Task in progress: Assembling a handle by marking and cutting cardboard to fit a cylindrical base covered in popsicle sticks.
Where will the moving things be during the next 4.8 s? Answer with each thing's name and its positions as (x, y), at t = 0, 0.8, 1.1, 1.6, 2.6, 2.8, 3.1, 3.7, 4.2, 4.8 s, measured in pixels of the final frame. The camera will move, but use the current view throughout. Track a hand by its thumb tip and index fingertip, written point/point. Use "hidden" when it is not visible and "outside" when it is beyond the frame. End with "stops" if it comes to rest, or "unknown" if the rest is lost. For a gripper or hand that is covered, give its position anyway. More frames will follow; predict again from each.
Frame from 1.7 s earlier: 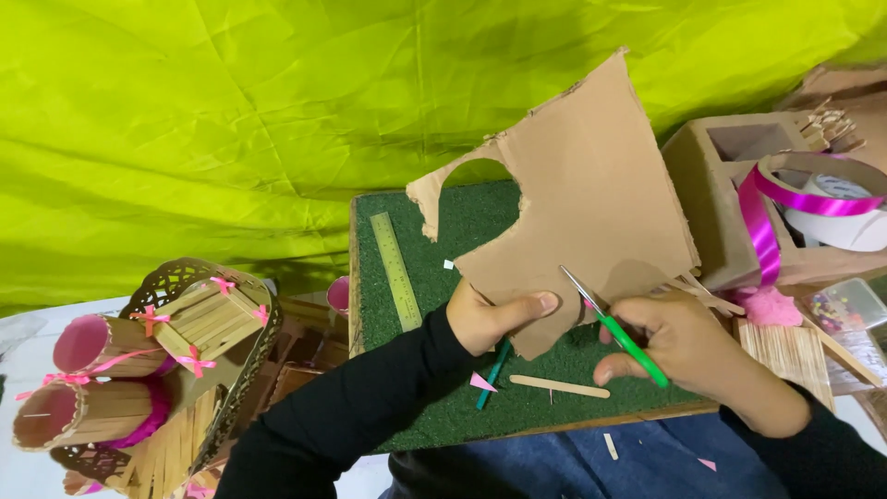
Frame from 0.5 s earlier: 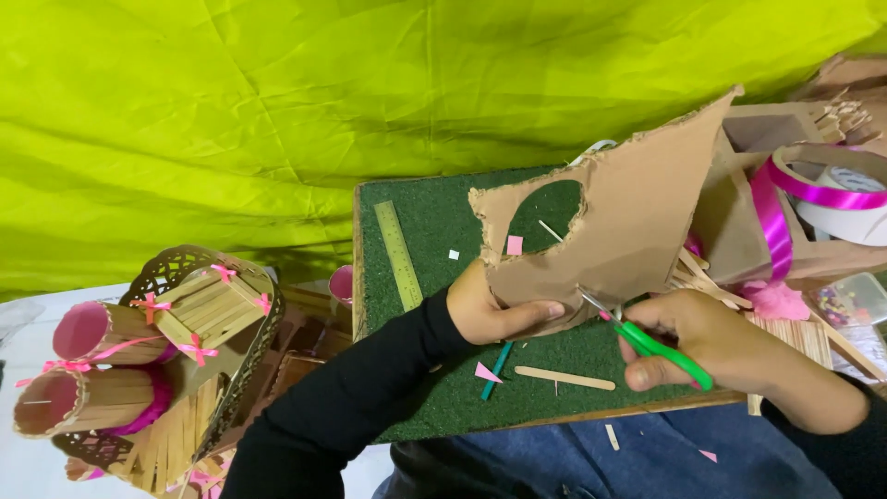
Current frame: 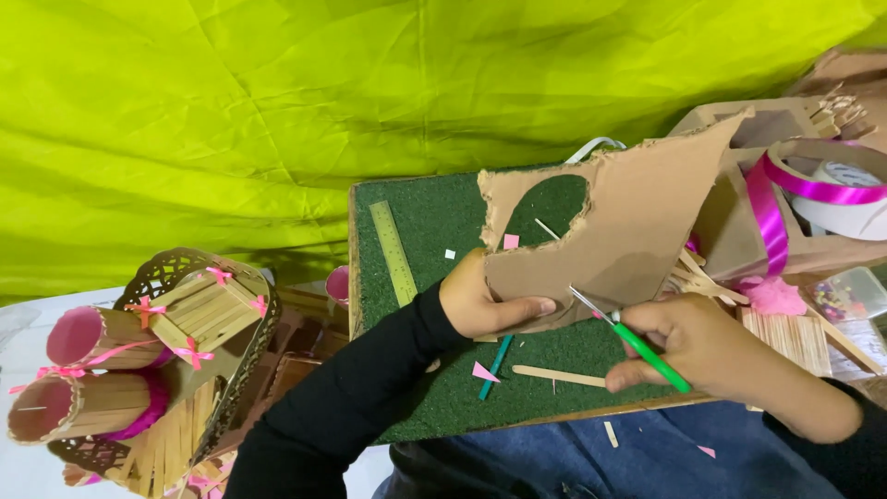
green-handled scissors: (618, 327) (610, 312) (601, 313) (592, 305) (577, 293) (576, 290) (579, 297) (578, 300) (544, 298) (540, 281)
large cardboard sheet with round cutout: (624, 229) (588, 204) (609, 213) (575, 218) (580, 217) (576, 214) (598, 222) (602, 229) (537, 233) (527, 228)
small rounded cardboard piece: hidden hidden hidden hidden hidden hidden hidden (524, 304) (492, 301) (464, 291)
left hand: (551, 308)/(549, 290) (537, 274)/(544, 225) (551, 296)/(559, 250) (544, 297)/(559, 252) (556, 302)/(553, 257) (559, 307)/(557, 259) (569, 322)/(568, 270) (566, 335)/(569, 281) (518, 338)/(530, 295) (474, 325)/(511, 285)
right hand: (605, 389)/(654, 360) (593, 371)/(617, 349) (590, 363)/(596, 343) (579, 370)/(628, 332) (553, 354)/(580, 325) (556, 351)/(587, 327) (555, 351)/(592, 336) (548, 355)/(597, 340) (518, 349)/(554, 336) (561, 308)/(533, 324)

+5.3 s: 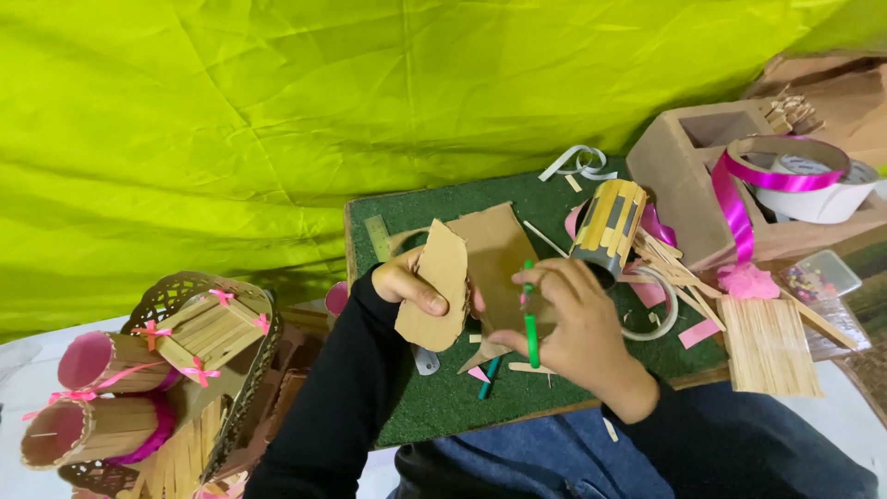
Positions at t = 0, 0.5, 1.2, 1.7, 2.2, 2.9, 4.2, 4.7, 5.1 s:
green-handled scissors: (528, 308) (572, 308) (628, 128) (547, 211) (551, 206) (535, 273) (558, 297) (569, 304) (574, 314)
small rounded cardboard piece: (435, 288) (433, 273) (519, 143) (486, 118) (505, 133) (480, 215) (507, 236) (519, 247) (531, 256)
left hand: (445, 318)/(474, 294) (444, 306)/(461, 262) (527, 159)/(523, 120) (495, 132)/(479, 79) (510, 140)/(488, 98) (505, 234)/(464, 194) (529, 266)/(503, 214) (537, 277)/(514, 222) (544, 292)/(528, 238)
right hand: (494, 336)/(520, 287) (514, 336)/(535, 293) (562, 168)/(584, 130) (516, 257)/(522, 216) (518, 245)/(520, 212) (514, 317)/(520, 300) (540, 348)/(544, 318) (553, 362)/(559, 324) (567, 364)/(569, 342)

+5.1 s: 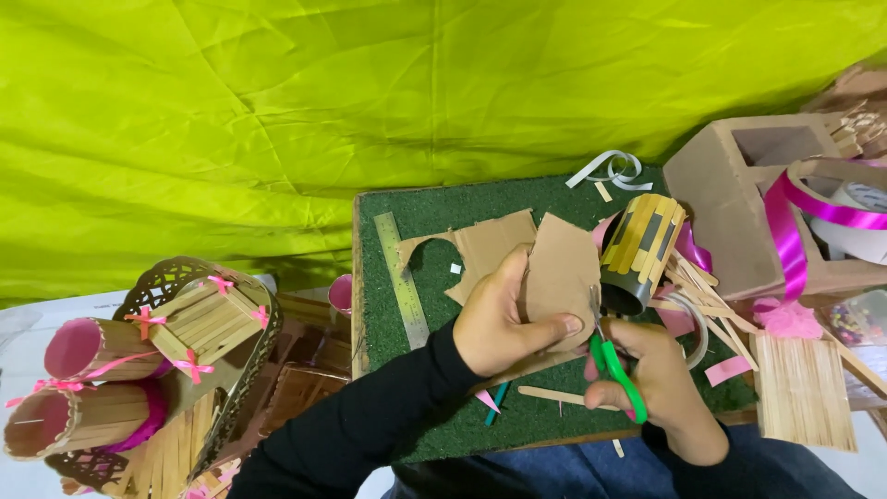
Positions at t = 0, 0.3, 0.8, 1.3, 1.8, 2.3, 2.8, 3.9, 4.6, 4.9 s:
green-handled scissors: (600, 344) (600, 338) (568, 303) (576, 319) (576, 329) (582, 335) (592, 342) (600, 349) (605, 358) (608, 370)
small rounded cardboard piece: (561, 280) (560, 282) (539, 245) (542, 264) (548, 273) (551, 289) (557, 300) (559, 314) (559, 331) (560, 348)
left hand: (574, 323)/(559, 257) (574, 325)/(563, 259) (548, 286)/(536, 292) (562, 290)/(560, 306) (561, 291)/(564, 279) (565, 299)/(566, 281) (571, 312)/(577, 294) (576, 311)/(587, 308) (576, 319)/(583, 324) (581, 336)/(601, 329)
right hand: (589, 402)/(590, 372) (574, 394)/(587, 364) (526, 341)/(543, 305) (558, 381)/(552, 341) (543, 381)/(556, 346) (564, 393)/(561, 356) (563, 398)/(573, 362) (586, 407)/(586, 369) (579, 415)/(592, 386) (591, 423)/(588, 339)

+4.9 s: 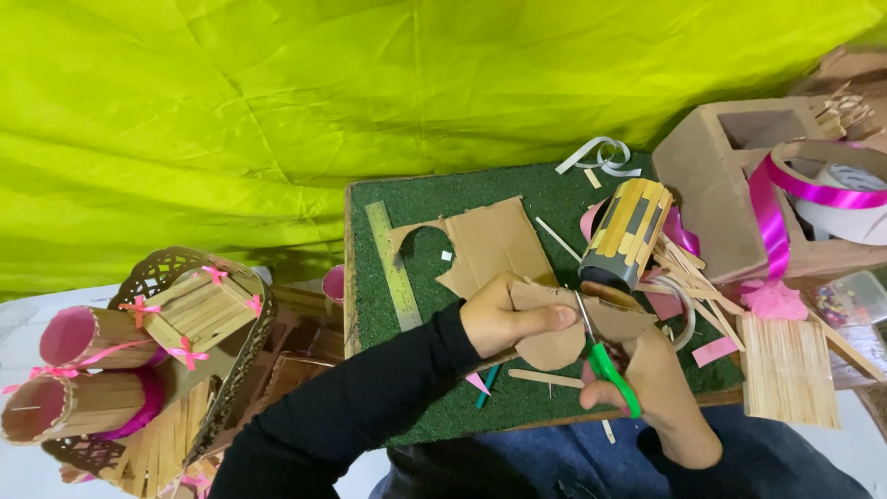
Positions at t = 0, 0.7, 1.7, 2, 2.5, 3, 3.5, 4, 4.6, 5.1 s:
green-handled scissors: (596, 349) (588, 348) (571, 324) (576, 324) (570, 313) (618, 364) (620, 374) (624, 347) (570, 341) (572, 334)
small rounded cardboard piece: (549, 327) (534, 331) (531, 287) (533, 293) (516, 262) (504, 244) (507, 252) (537, 266) (533, 279) (536, 283)
small cardboard offcut with pointed tail: hidden (605, 332) (597, 317) (600, 314) (598, 319) (580, 352) (580, 352) (580, 352) hidden hidden
left hand: (569, 315)/(589, 309) (559, 328)/(571, 326) (552, 282)/(518, 290) (553, 289)/(555, 288) (529, 256)/(530, 252) (512, 235)/(515, 227) (512, 230)/(517, 241) (543, 244)/(554, 243) (538, 258)/(544, 265) (542, 265)/(547, 271)
right hand: (579, 400)/(577, 320) (579, 408)/(575, 281) (534, 359)/(557, 319) (541, 358)/(558, 303) (540, 345)/(551, 297) (693, 377)/(593, 353) (651, 395)/(595, 372) (591, 386)/(584, 326) (546, 386)/(536, 338) (542, 377)/(545, 357)

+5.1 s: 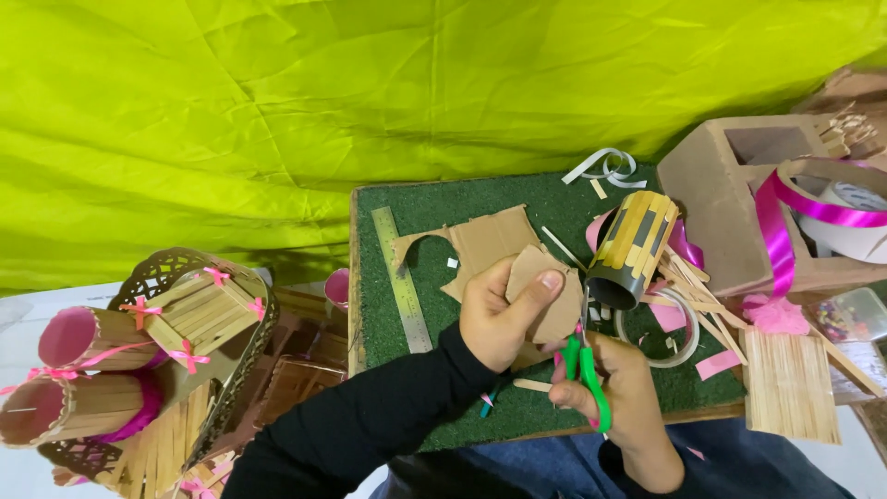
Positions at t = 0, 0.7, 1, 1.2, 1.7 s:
left hand: (553, 277)/(557, 282) (557, 279)/(563, 284) (557, 277)/(562, 281) (556, 277)/(562, 280) (572, 291)/(570, 299)
right hand: (551, 390)/(553, 369) (553, 395)/(565, 374) (552, 396)/(561, 368) (548, 392)/(562, 367) (565, 397)/(577, 371)

